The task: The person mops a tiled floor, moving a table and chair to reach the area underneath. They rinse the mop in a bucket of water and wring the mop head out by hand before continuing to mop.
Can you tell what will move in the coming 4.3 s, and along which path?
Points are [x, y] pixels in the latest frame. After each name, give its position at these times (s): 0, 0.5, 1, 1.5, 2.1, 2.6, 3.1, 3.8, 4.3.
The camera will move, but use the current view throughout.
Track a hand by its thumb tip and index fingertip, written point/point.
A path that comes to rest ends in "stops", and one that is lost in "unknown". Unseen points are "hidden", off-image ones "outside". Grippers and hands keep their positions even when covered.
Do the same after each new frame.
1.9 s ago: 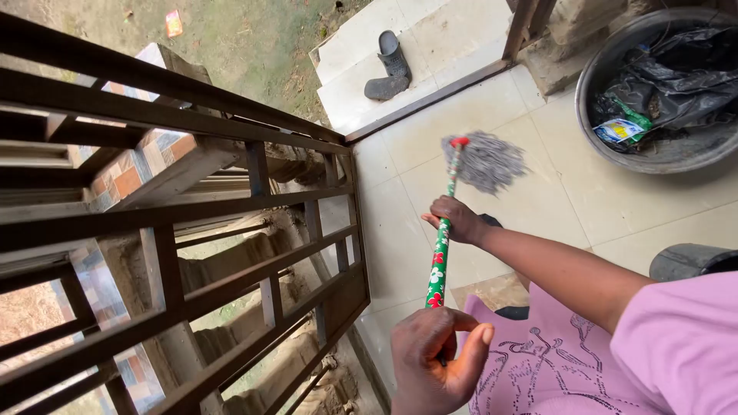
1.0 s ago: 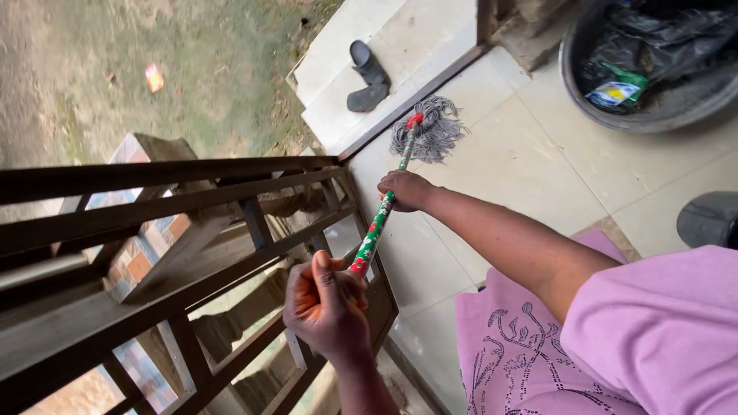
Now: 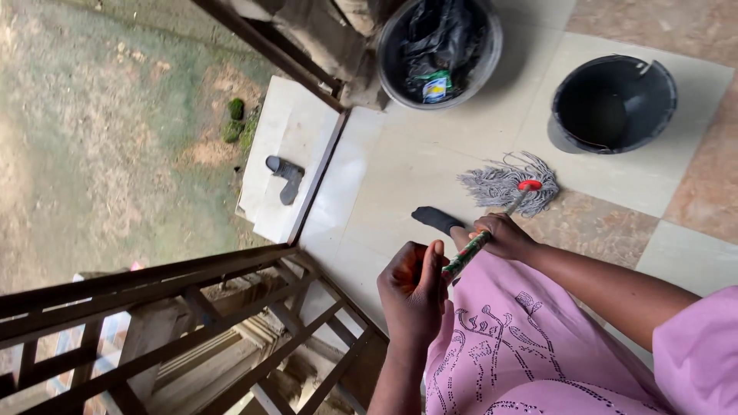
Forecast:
string mop with green floral handle: [482, 239] [537, 167] [598, 1] outside outside outside outside outside outside
left hand: [438, 243]/[443, 269] [559, 247]/[544, 270] [626, 40]/[617, 58] outside outside outside outside outside outside
right hand: [471, 236]/[488, 237] [486, 198]/[498, 200] [523, 73]/[538, 74] outside [708, 2]/[714, 3] outside outside [647, 179]/[652, 182] outside

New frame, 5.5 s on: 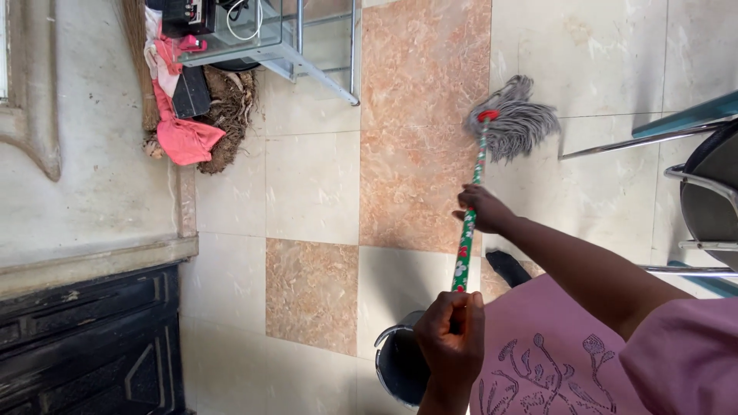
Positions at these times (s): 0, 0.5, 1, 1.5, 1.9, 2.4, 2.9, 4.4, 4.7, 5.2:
string mop with green floral handle: [477, 175] [397, 306] outside outside outside outside outside outside outside outside
left hand: [474, 295]/[472, 306] [412, 411]/outside outside outside outside outside outside outside outside outside
right hand: [455, 215]/[466, 209] [405, 333]/[404, 325] outside/[351, 407] outside outside outside outside outside outside outside

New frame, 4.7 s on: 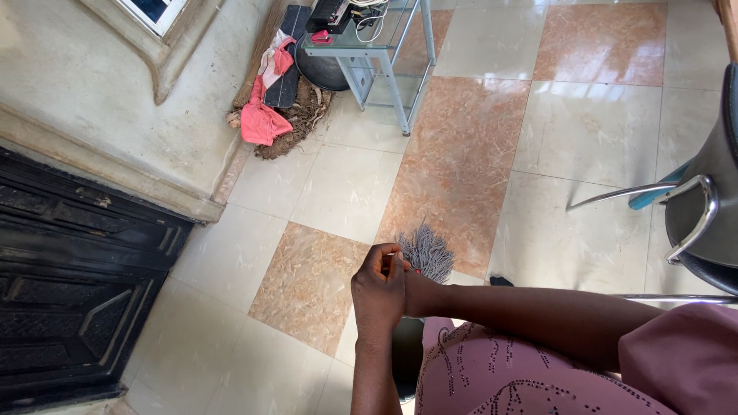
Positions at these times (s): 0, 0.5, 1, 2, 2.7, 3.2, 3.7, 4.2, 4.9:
string mop with green floral handle: [424, 258] [424, 256] [422, 255] [422, 256] [403, 277] [363, 306] [401, 259] [395, 243] [370, 155]
left hand: [396, 259]/[398, 249] [398, 257]/[399, 251] [396, 256]/[398, 248] [398, 256]/[398, 248] [382, 239]/[386, 237] [386, 268]/[378, 241] [427, 233]/[409, 216] [458, 219]/[446, 208] [420, 139]/[414, 132]
right hand: [382, 311]/[384, 299] [382, 311]/[386, 299] [385, 309]/[386, 294] [387, 304]/[390, 294] [395, 294]/[383, 271] [395, 273]/[380, 251] [502, 190]/[500, 192] [436, 236]/[445, 243] [412, 165]/[424, 144]

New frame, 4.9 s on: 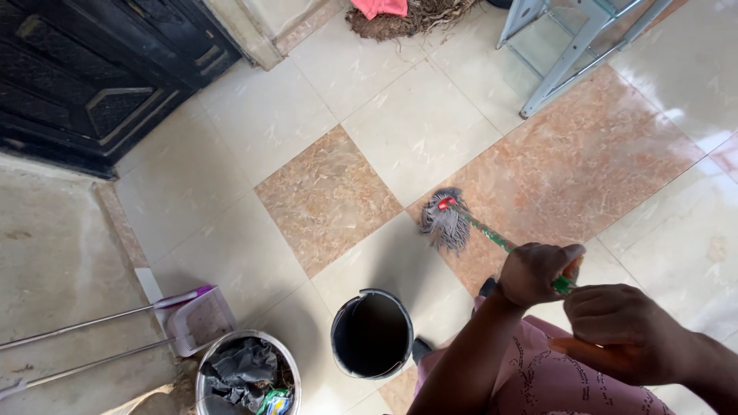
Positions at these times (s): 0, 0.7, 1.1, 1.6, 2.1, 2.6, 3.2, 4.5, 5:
string mop with green floral handle: [498, 240] [471, 46] outside outside [456, 13] [567, 93] [516, 46] [441, 46] [419, 108]
left hand: [576, 267]/[578, 252] [542, 52]/[533, 59] outside outside outside [637, 59]/[619, 79] [578, 37]/[562, 55] [485, 4]/[484, 1] [449, 85]/[454, 94]
right hand: [556, 343]/[599, 338] [530, 52]/[540, 66] outside outside outside [686, 9]/[683, 30] [616, 28]/[654, 17] outside [495, 56]/[494, 68]

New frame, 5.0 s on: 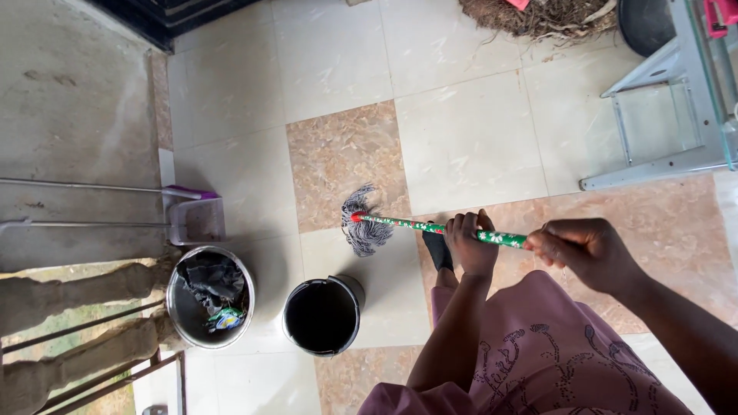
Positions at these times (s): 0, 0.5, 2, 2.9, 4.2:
string mop with green floral handle: [429, 227] [389, 152] outside outside outside
left hand: [482, 211]/[481, 225] [437, 138]/[440, 158] outside outside outside
right hand: [540, 238]/[532, 246] [455, 192]/[473, 184] outside outside unknown

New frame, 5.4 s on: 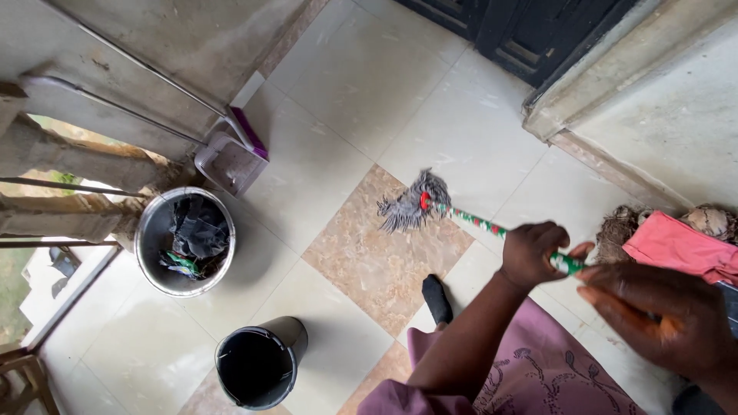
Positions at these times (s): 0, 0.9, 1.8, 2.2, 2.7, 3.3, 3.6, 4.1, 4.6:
string mop with green floral handle: [489, 227] [455, 66] outside outside outside [392, 113] [360, 102] [346, 139] [295, 78]
left hand: [591, 246]/[559, 250] [513, 87]/[505, 91] outside outside outside/[435, 10] [396, 89]/[387, 71] [292, 12]/[324, 5] [275, 55]/[297, 88] [274, 38]/[289, 80]
right hand: [589, 296]/[590, 279] [503, 94]/[509, 94] outside outside outside [367, 54]/[368, 37] [373, 132]/[370, 119] [358, 177]/[364, 161] [312, 127]/[305, 112]

